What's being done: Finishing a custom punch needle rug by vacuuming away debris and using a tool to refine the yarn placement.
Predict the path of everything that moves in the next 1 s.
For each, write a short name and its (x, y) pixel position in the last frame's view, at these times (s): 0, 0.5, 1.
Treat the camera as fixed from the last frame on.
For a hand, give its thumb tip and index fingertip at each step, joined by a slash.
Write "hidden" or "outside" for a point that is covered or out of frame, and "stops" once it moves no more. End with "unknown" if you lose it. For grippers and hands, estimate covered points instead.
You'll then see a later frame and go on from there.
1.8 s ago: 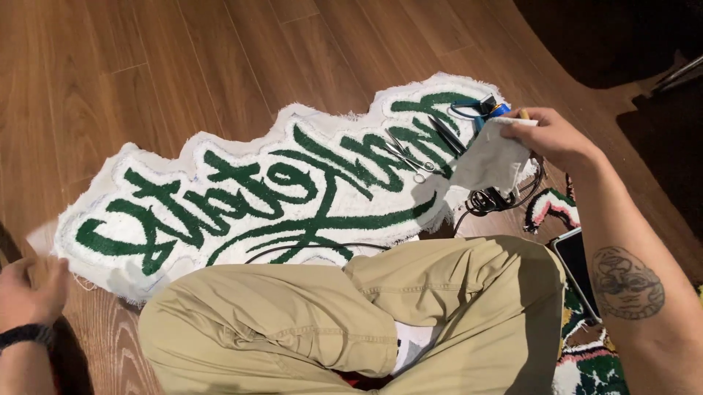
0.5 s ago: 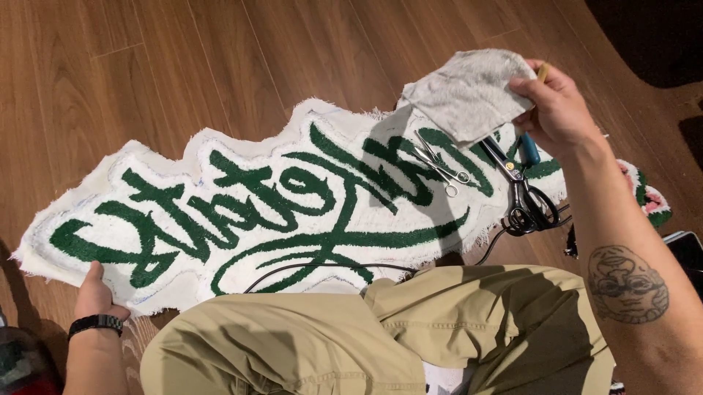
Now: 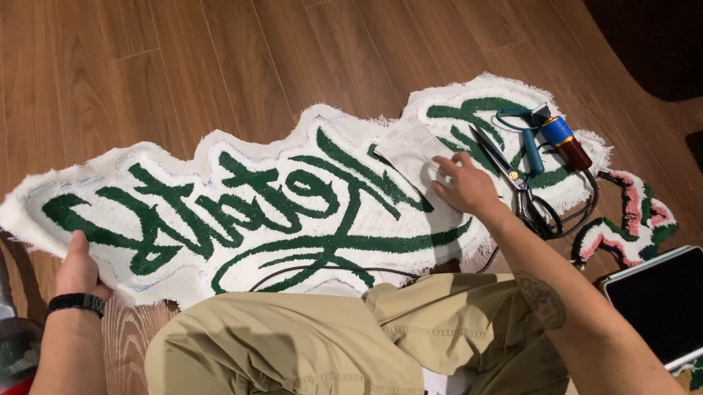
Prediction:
white rug with green lettering: (327, 206) (320, 224) (378, 150)
light gray cloth: (415, 154) (448, 179) (448, 179)
wooden-handled needle tool: (453, 161) (430, 183) (529, 79)
left hand: (77, 235)/(92, 237) (32, 162)/(42, 160) outside
right hand: (435, 185)/(434, 160) (427, 197)/(430, 186) (474, 110)/(494, 22)

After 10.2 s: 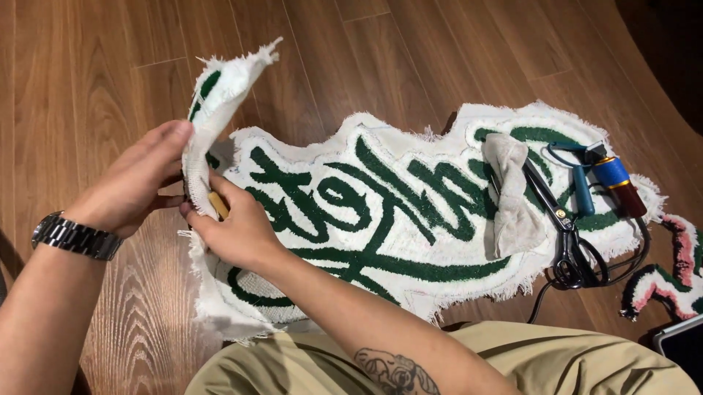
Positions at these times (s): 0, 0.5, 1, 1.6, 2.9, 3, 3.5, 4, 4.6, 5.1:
white rug with green lettering: (362, 225) (360, 217) (351, 224) (355, 203) stops
wooden-handled needle tool: (218, 204) (220, 247) (329, 227) (423, 211) stops
left hand: (185, 132)/(195, 128) (199, 188)/(166, 150) (85, 232)/(68, 221) (371, 194)/(360, 162) (403, 212)/(389, 177) stops
right hand: (188, 214)/(194, 180) (203, 239)/(187, 217) (320, 232)/(307, 232) (423, 212)/(416, 206) stops

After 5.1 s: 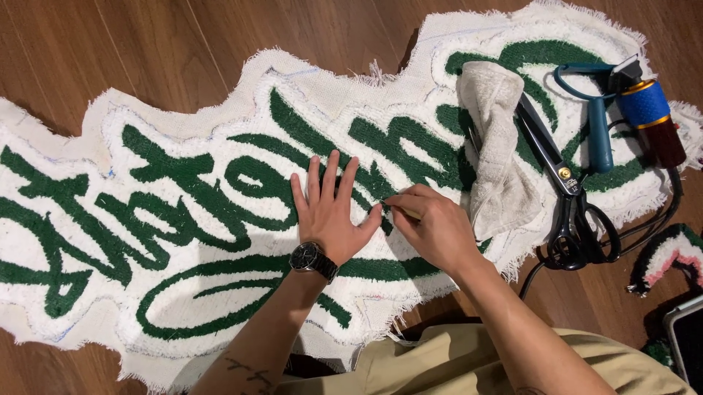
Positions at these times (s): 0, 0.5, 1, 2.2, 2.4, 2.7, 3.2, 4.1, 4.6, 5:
left hand: (375, 206)/(355, 159) (377, 201)/(374, 196) (370, 190)/(363, 183) (374, 206)/(368, 186) (374, 205)/(370, 188) (373, 200)/(368, 201) (374, 196)/(367, 199) (370, 192)/(363, 197) stops

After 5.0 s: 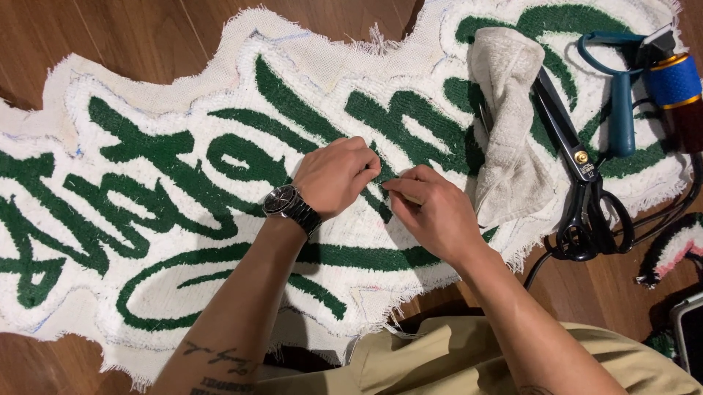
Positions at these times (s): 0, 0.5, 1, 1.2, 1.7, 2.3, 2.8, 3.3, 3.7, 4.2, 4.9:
left hand: (373, 170)/(365, 179) (367, 178)/(370, 178) (371, 174)/(367, 180) (371, 172)/(366, 179) (368, 175)/(372, 173) (371, 175)/(363, 180) (371, 171)/(365, 178) (362, 171)/(373, 171) (368, 180)/(371, 180) (374, 168)/(371, 173) (368, 173)/(377, 169)

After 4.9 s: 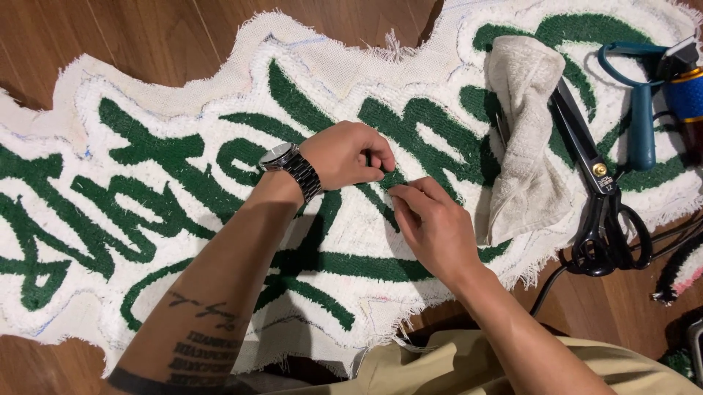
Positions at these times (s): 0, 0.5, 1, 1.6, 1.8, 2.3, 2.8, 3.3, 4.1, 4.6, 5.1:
wooden-handled needle tool: (401, 199) (414, 204) (416, 205) (418, 203) (414, 206) (413, 203) (422, 198) (414, 202) (414, 204) (413, 203) (408, 201)
left hand: (375, 176)/(384, 172) (374, 176)/(385, 175) (383, 178)/(378, 181) (383, 179)/(381, 180) (383, 175)/(380, 179) (381, 163)/(380, 171) (382, 189)/(383, 183) (370, 191)/(369, 192) (371, 197)/(369, 192) (372, 187)/(367, 187) (373, 189)/(371, 183)
right hand: (400, 200)/(391, 194) (402, 198)/(394, 193) (405, 202)/(398, 197) (410, 195)/(401, 192) (403, 202)/(397, 198) (404, 198)/(396, 193) (415, 190)/(410, 182) (405, 199)/(399, 193) (403, 200)/(397, 198) (403, 200)/(397, 196) (397, 201)/(392, 195)

